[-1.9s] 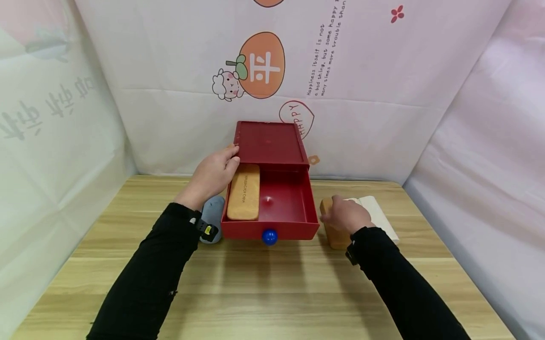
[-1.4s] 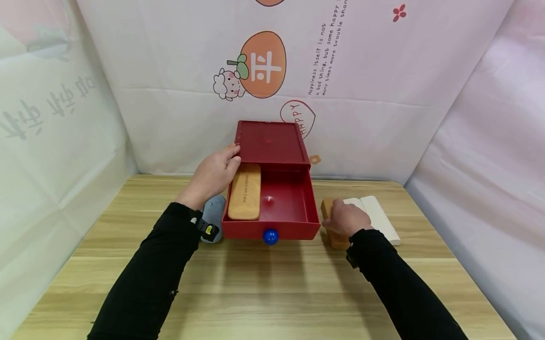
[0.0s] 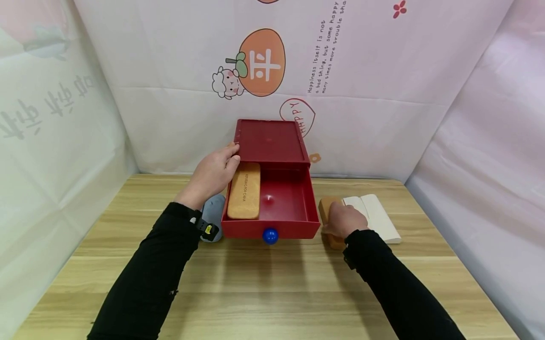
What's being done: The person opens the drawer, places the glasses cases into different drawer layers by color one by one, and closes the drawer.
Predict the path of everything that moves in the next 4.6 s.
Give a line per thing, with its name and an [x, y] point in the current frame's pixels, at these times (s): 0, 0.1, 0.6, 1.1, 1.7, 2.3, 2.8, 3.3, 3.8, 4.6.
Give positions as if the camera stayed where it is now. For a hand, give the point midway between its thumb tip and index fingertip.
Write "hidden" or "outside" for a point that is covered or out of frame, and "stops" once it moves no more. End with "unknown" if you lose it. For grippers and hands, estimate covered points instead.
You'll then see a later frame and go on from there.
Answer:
tan glasses case: [334, 223] [334, 223] [334, 224] [333, 224] [333, 226] [333, 219] [335, 206] [338, 195] [341, 182] [339, 171]
right hand: [334, 226] [334, 226] [332, 227] [331, 225] [332, 222] [330, 213] [335, 198] [339, 186] [343, 171] [338, 160]

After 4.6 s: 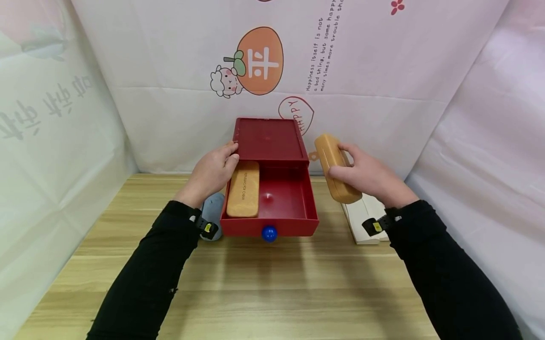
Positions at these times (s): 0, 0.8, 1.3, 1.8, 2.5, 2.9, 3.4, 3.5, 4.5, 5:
tan glasses case: [337, 169] [326, 167] [317, 170] [308, 177] [299, 188] [296, 189] [294, 188] [294, 188] [284, 188] [281, 189]
right hand: [337, 157] [324, 156] [314, 161] [303, 169] [294, 179] [290, 180] [287, 178] [286, 179] [279, 184] [275, 189]

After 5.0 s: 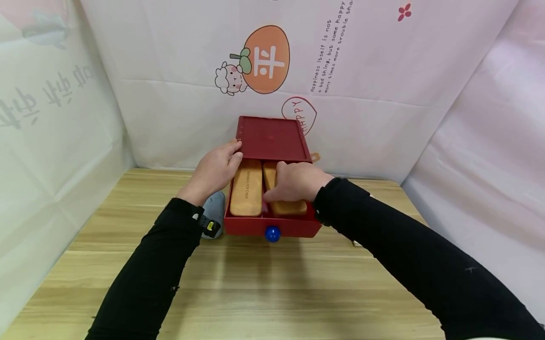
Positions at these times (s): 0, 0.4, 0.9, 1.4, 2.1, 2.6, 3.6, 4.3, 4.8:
right hand: [278, 188] [277, 189] [281, 195] [287, 205] [290, 205] [295, 199] [278, 188] [266, 234] [269, 238]

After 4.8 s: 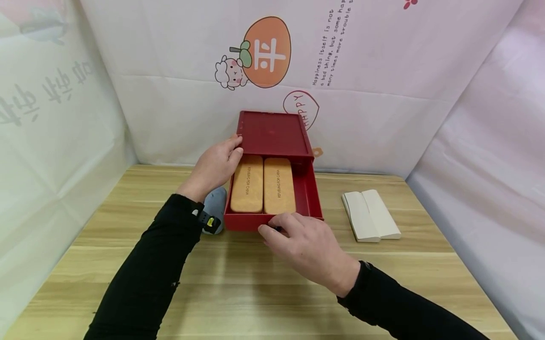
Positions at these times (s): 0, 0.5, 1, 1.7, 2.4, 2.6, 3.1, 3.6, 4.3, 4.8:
tan glasses case: [279, 185] [279, 184] [279, 180] [279, 171] [278, 167] [278, 166] [279, 163] [277, 161] hidden hidden
red drawer with blue knob: [273, 219] [273, 218] [274, 214] [275, 201] [274, 193] [274, 192] [276, 186] [275, 182] [273, 173] [273, 168]
right hand: [269, 235] [272, 233] [272, 228] [274, 213] [271, 205] [272, 204] [273, 196] [273, 193] [271, 182] [272, 177]

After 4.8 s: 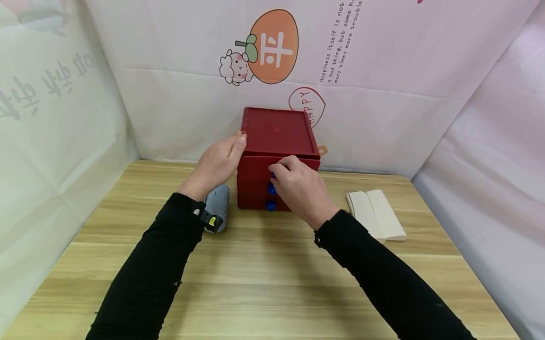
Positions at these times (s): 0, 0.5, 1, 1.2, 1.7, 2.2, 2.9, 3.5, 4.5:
right hand: [278, 176] [277, 174] [277, 172] [277, 172] [277, 171] [276, 170] [276, 171] [271, 180] [274, 190]

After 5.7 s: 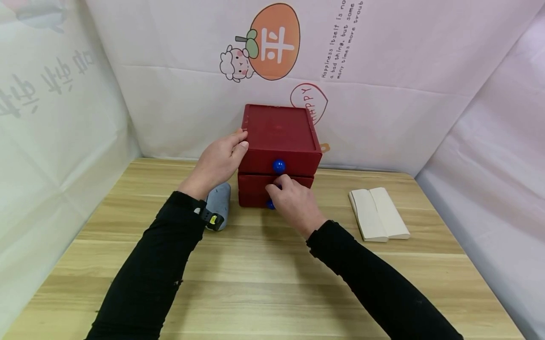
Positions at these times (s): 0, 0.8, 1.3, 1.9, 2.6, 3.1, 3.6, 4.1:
red drawer with blue knob: [276, 186] [276, 192] [277, 195] [277, 199] [277, 205] [278, 209] [276, 216] [277, 221]
right hand: [277, 192] [278, 197] [277, 202] [277, 207] [278, 214] [277, 220] [277, 228] [278, 232]

